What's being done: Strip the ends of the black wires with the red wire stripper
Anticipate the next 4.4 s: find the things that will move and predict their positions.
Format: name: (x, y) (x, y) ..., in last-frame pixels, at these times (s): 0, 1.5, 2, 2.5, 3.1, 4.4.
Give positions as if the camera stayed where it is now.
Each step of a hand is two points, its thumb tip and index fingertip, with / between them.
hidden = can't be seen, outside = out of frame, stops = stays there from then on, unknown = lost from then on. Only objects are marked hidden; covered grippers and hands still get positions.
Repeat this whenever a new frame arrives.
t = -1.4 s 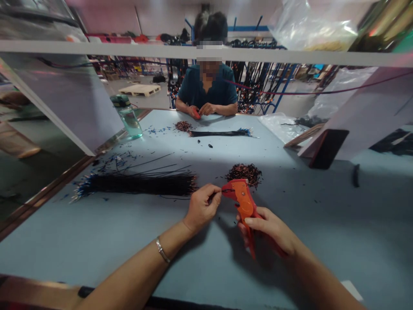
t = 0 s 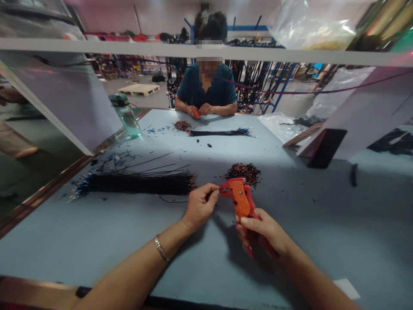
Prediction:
red and orange wire stripper: (243, 204) (232, 219) stops
thin black wire: (210, 192) (216, 203) (228, 208) (228, 209) (221, 204) (208, 191)
left hand: (218, 190)/(222, 195) (224, 199)/(228, 203) (231, 210)/(232, 212) (231, 209)/(233, 216) (225, 202)/(228, 208) (214, 189)/(218, 190)
right hand: (239, 219)/(240, 223) (236, 226)/(233, 213) (243, 208)/(240, 210) (244, 208)/(241, 213) (254, 197)/(253, 203) (244, 227)/(240, 215)

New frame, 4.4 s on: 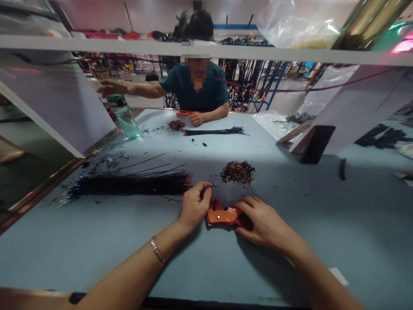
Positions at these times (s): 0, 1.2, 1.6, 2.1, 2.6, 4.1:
red and orange wire stripper: (231, 218) (238, 200) (230, 207) (231, 205) (238, 200) (230, 206)
thin black wire: (204, 190) (203, 189) (202, 191) (201, 192) (204, 190) (205, 202)
left hand: (210, 188)/(213, 189) (212, 188)/(213, 191) (213, 188)/(216, 190) (214, 188)/(216, 191) (214, 188)/(213, 193) (232, 205)/(227, 203)
right hand: (240, 224)/(235, 213) (238, 218)/(232, 207) (240, 219)/(230, 199) (241, 217)/(231, 196) (239, 218)/(233, 213) (241, 219)/(231, 197)

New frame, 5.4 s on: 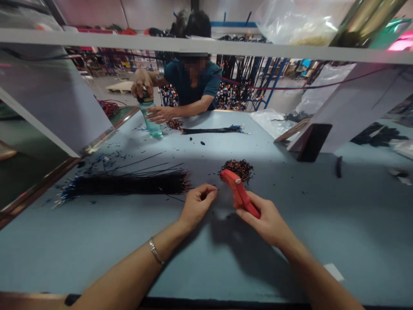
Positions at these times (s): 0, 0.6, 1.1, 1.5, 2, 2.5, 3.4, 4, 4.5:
red and orange wire stripper: (240, 193) (241, 193) (237, 202) (237, 203) (264, 181) (237, 229) (241, 193) (233, 199) (232, 199)
thin black wire: (206, 193) (205, 193) (186, 206) (185, 206) (204, 191) (197, 180) hidden hidden hidden
left hand: (219, 192)/(218, 196) (216, 191)/(216, 196) (228, 202)/(234, 197) (224, 203)/(233, 199) (212, 189)/(213, 190) (201, 182)/(205, 182) (204, 182)/(209, 187) (205, 183)/(210, 183) (206, 185)/(212, 184)
right hand: (238, 210)/(235, 206) (250, 216)/(231, 202) (250, 232)/(225, 215) (249, 234)/(223, 216) (259, 198)/(252, 187) (261, 235)/(234, 220) (252, 208)/(243, 193) (238, 219)/(229, 212) (238, 217)/(228, 209)

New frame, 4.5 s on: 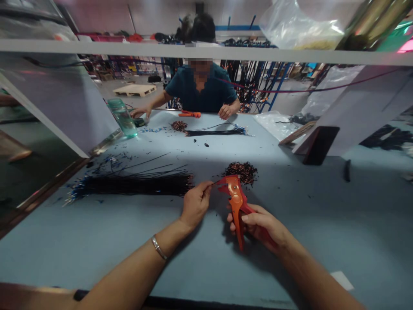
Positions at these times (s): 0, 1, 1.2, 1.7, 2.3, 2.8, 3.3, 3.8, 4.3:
red and orange wire stripper: (236, 201) (237, 199) (237, 199) (240, 200) (239, 203) (240, 202) (244, 201) (246, 203) (248, 205)
left hand: (210, 186)/(216, 186) (214, 189)/(217, 191) (214, 190)/(217, 194) (214, 191)/(216, 197) (215, 192)/(216, 199) (215, 192)/(217, 197) (217, 191)/(221, 194) (218, 191)/(221, 196) (219, 193)/(223, 197)
right hand: (242, 219)/(232, 211) (242, 220)/(231, 210) (242, 222)/(232, 213) (241, 223)/(233, 214) (241, 227)/(233, 220) (243, 226)/(235, 219) (249, 224)/(237, 215) (251, 226)/(238, 219) (251, 227)/(241, 223)

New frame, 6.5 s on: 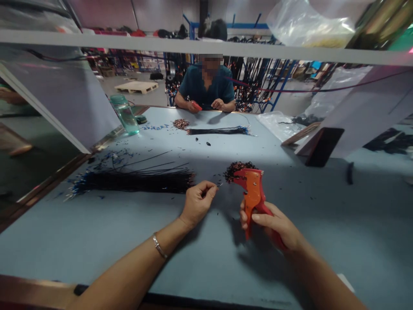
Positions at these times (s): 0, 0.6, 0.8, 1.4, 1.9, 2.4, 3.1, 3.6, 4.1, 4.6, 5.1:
red and orange wire stripper: (254, 195) (247, 202) (233, 211) (234, 209) (236, 208) (237, 208) (263, 190) (252, 195) (245, 202) stops
thin black wire: (208, 189) (216, 195) (211, 201) (211, 202) (213, 201) (213, 203) (210, 191) (210, 189) (210, 190) stops
left hand: (216, 188)/(217, 193) (225, 195)/(225, 200) (230, 199)/(227, 204) (236, 205)/(234, 206) (237, 206)/(235, 205) (236, 206)/(236, 206) (217, 190)/(221, 193) (215, 187)/(220, 186) (217, 189)/(221, 193) stops
right hand: (251, 215)/(243, 208) (241, 220)/(238, 210) (241, 222)/(235, 204) (244, 220)/(237, 202) (244, 219)/(236, 204) (247, 220)/(239, 213) (253, 206)/(248, 197) (255, 212)/(242, 206) (249, 222)/(237, 214) (247, 225)/(235, 217) (246, 224)/(238, 220)

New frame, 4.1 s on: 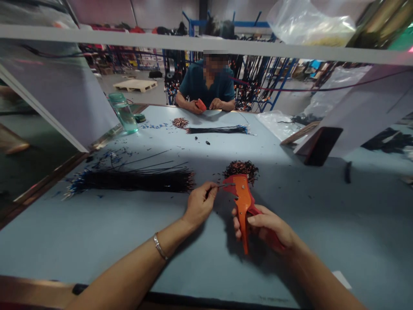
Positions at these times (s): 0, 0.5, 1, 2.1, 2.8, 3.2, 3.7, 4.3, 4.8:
red and orange wire stripper: (244, 201) (242, 202) (245, 203) (250, 199) (243, 204) (245, 204) (246, 205) (263, 192) (243, 208)
right hand: (248, 221)/(236, 213) (247, 224)/(235, 216) (246, 223)/(237, 219) (247, 218)/(245, 221) (243, 226)/(234, 221) (241, 224)/(241, 226) (240, 224)/(248, 234) (254, 207)/(249, 204) (240, 220)/(237, 210)

